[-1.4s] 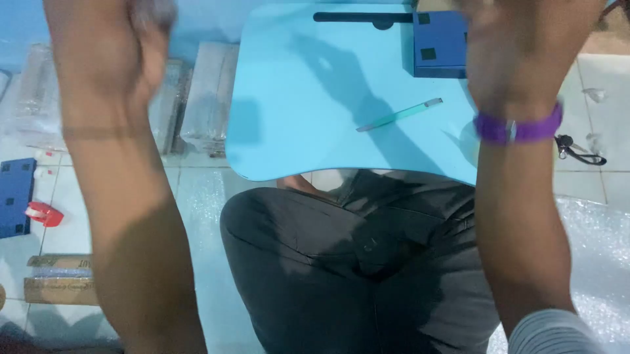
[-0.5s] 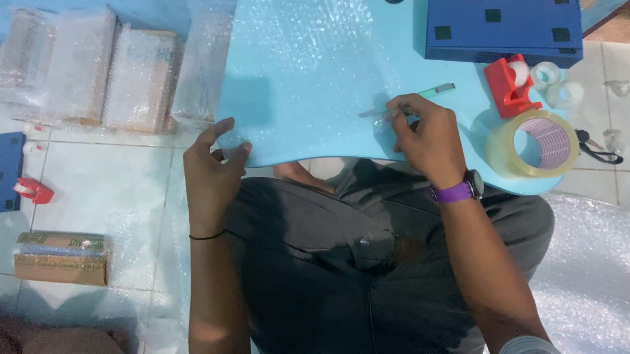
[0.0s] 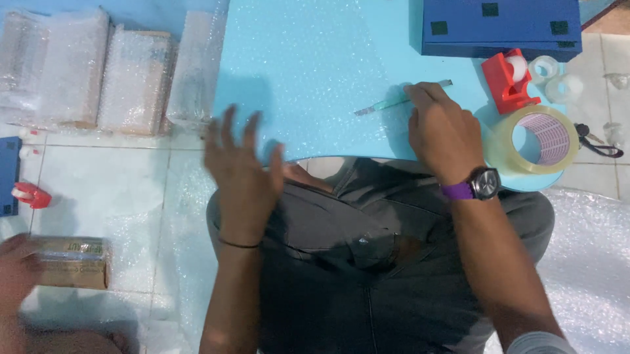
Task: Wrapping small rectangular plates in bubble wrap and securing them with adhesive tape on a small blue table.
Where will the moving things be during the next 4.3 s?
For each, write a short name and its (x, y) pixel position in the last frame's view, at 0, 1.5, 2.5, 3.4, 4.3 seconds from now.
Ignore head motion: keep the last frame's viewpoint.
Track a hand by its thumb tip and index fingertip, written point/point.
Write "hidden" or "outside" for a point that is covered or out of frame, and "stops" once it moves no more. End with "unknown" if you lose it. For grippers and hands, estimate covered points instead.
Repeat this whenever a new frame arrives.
clear bubble wrap sheet: (300, 77) (318, 71) (339, 68) stops
teal utility knife: (404, 97) (439, 101) stops
blue-backed rectangular mirror plate: (497, 14) (497, 14) (497, 14) (510, 6) (506, 13)
left hand: (277, 147)/(259, 114) (314, 165)/(306, 111) (389, 110)/(365, 48) (433, 15)/(433, 12) (436, 19)/(429, 22)
right hand: (421, 112)/(412, 92) (364, 140)/(367, 116) (552, 62)/(566, 36) (594, 25)/(591, 28) (582, 35)/(585, 34)

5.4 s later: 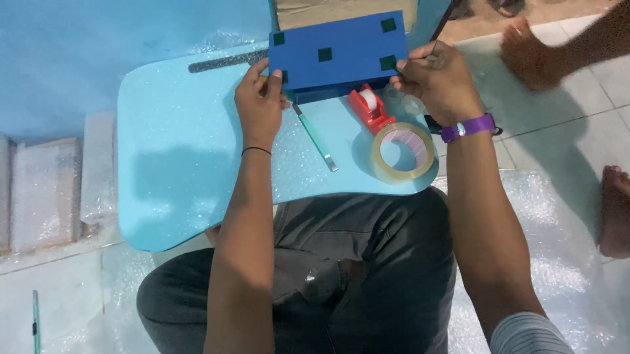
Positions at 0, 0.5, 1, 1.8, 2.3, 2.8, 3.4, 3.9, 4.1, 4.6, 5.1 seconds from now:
blue-backed rectangular mirror plate: (335, 51) (332, 42) (283, 88) (214, 149) (217, 149) (224, 152) stops
left hand: (278, 76)/(273, 63) (263, 71)/(251, 47) (209, 131)/(197, 102) (128, 192)/(132, 170) (117, 167)/(128, 161) (140, 179)/(138, 158) (148, 186)/(143, 165) (147, 186)/(142, 164) (148, 185)/(143, 164) (146, 185)/(140, 164) (141, 195)/(145, 166)
right hand: (403, 65)/(415, 58) (413, 65)/(422, 58) (377, 96)/(381, 85) (301, 131)/(290, 123) (285, 114)/(282, 122) (284, 121)/(281, 111) (283, 126)/(276, 116) (285, 128)/(279, 120) (284, 128)/(280, 125) (281, 126)/(283, 137) (304, 129)/(285, 109)

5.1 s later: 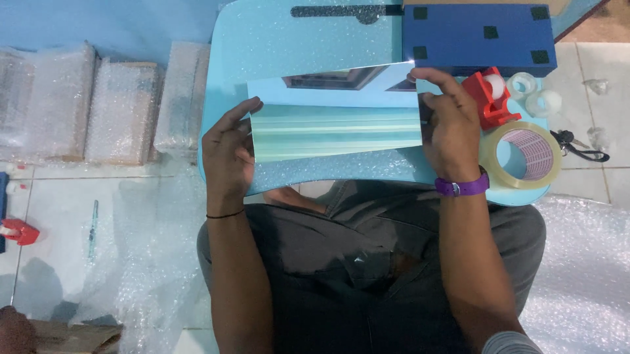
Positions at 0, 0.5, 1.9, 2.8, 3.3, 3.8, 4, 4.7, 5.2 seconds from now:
blue-backed rectangular mirror plate: (335, 111) (334, 106) (334, 119) (334, 125) (332, 125) (328, 117) (328, 119) (327, 122) (326, 128)
left hand: (245, 132)/(254, 103) (255, 133)/(247, 98) (245, 142)/(240, 103) (246, 143)/(242, 111) (252, 144)/(247, 113) (242, 135)/(257, 141) (239, 134)/(256, 139) (236, 130)/(255, 142) (229, 129)/(246, 159)
right hand: (429, 100)/(416, 73) (423, 113)/(419, 68) (419, 107)/(415, 76) (419, 118)/(416, 87) (420, 118)/(416, 90) (418, 109)/(409, 110) (417, 109)/(410, 115) (414, 110)/(407, 117) (418, 106)/(410, 127)

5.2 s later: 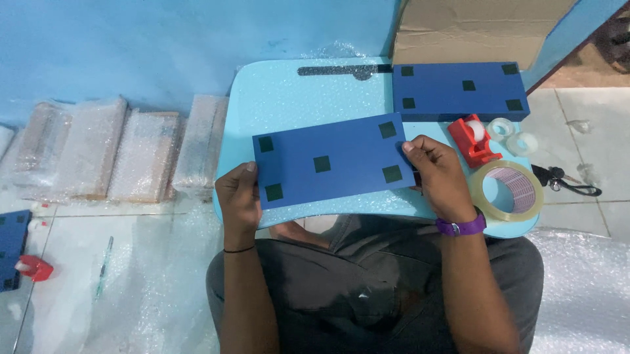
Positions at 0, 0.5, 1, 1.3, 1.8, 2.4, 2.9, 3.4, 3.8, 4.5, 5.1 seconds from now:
blue-backed rectangular mirror plate: (331, 161) (335, 166) (336, 163) (336, 164) (337, 160) (330, 155) (338, 166) (339, 170) stops
left hand: (246, 163)/(259, 189) (253, 164)/(259, 195) (252, 162)/(259, 195) (254, 162)/(262, 193) (256, 163)/(272, 179) (252, 168)/(260, 153) (264, 162)/(272, 182) (268, 167)/(263, 193) stops
right hand: (411, 141)/(406, 160) (408, 141)/(412, 168) (409, 142)/(407, 150) (411, 143)/(413, 133) (413, 143)/(421, 114) (416, 156)/(397, 139) (413, 140)/(400, 145) (409, 144)/(408, 129) (411, 144)/(409, 133) stops

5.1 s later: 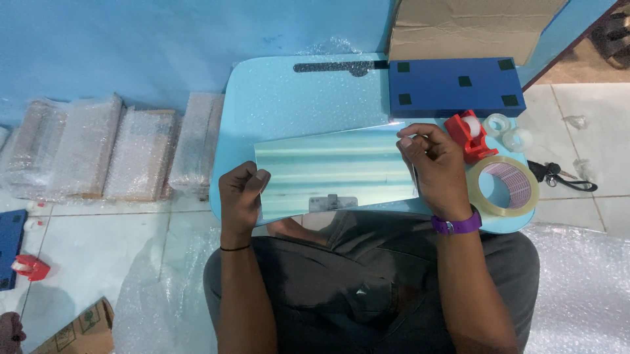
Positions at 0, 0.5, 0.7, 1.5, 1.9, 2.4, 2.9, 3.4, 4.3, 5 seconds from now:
blue-backed rectangular mirror plate: (334, 172) (334, 172) (335, 172) (329, 170) (330, 173) (332, 176) (338, 172) (334, 158) (319, 163) (321, 169)
left hand: (263, 168)/(255, 192) (251, 167)/(250, 192) (249, 168)/(250, 192) (232, 167)/(238, 139) (228, 170)/(243, 141) (229, 171)/(245, 144) (245, 180)/(254, 156) (250, 175)/(266, 169) (254, 174)/(259, 181) (260, 176)/(260, 187)
right hand: (407, 141)/(401, 133) (418, 136)/(401, 130) (421, 138)/(402, 131) (406, 168)/(409, 126) (404, 167)/(409, 126) (403, 170)/(411, 134) (399, 169)/(407, 135) (410, 153)/(411, 164) (379, 151)/(391, 181) (375, 160)/(392, 171)

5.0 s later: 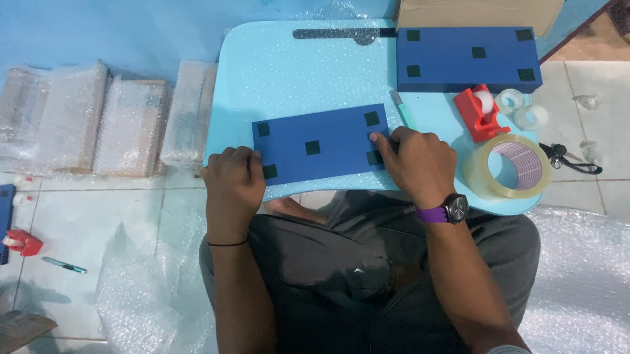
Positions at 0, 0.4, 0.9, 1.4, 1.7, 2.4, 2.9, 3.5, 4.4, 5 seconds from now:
left hand: (255, 152)/(256, 163) (257, 150)/(255, 164) (259, 151)/(255, 165) (264, 154)/(254, 165) (270, 159)/(251, 146) (327, 165)/(314, 134) (318, 181)/(313, 152) (304, 180)/(308, 173) (358, 204)/(352, 171) (305, 185)/(304, 179)
right hand: (379, 136)/(396, 149) (377, 137)/(397, 151) (376, 138)/(397, 153) (374, 137)/(397, 152) (376, 139)/(398, 153) (331, 174)/(337, 143) (351, 189)/(346, 156) (360, 169)/(357, 165) (361, 162)/(362, 161) (359, 184)/(358, 178)

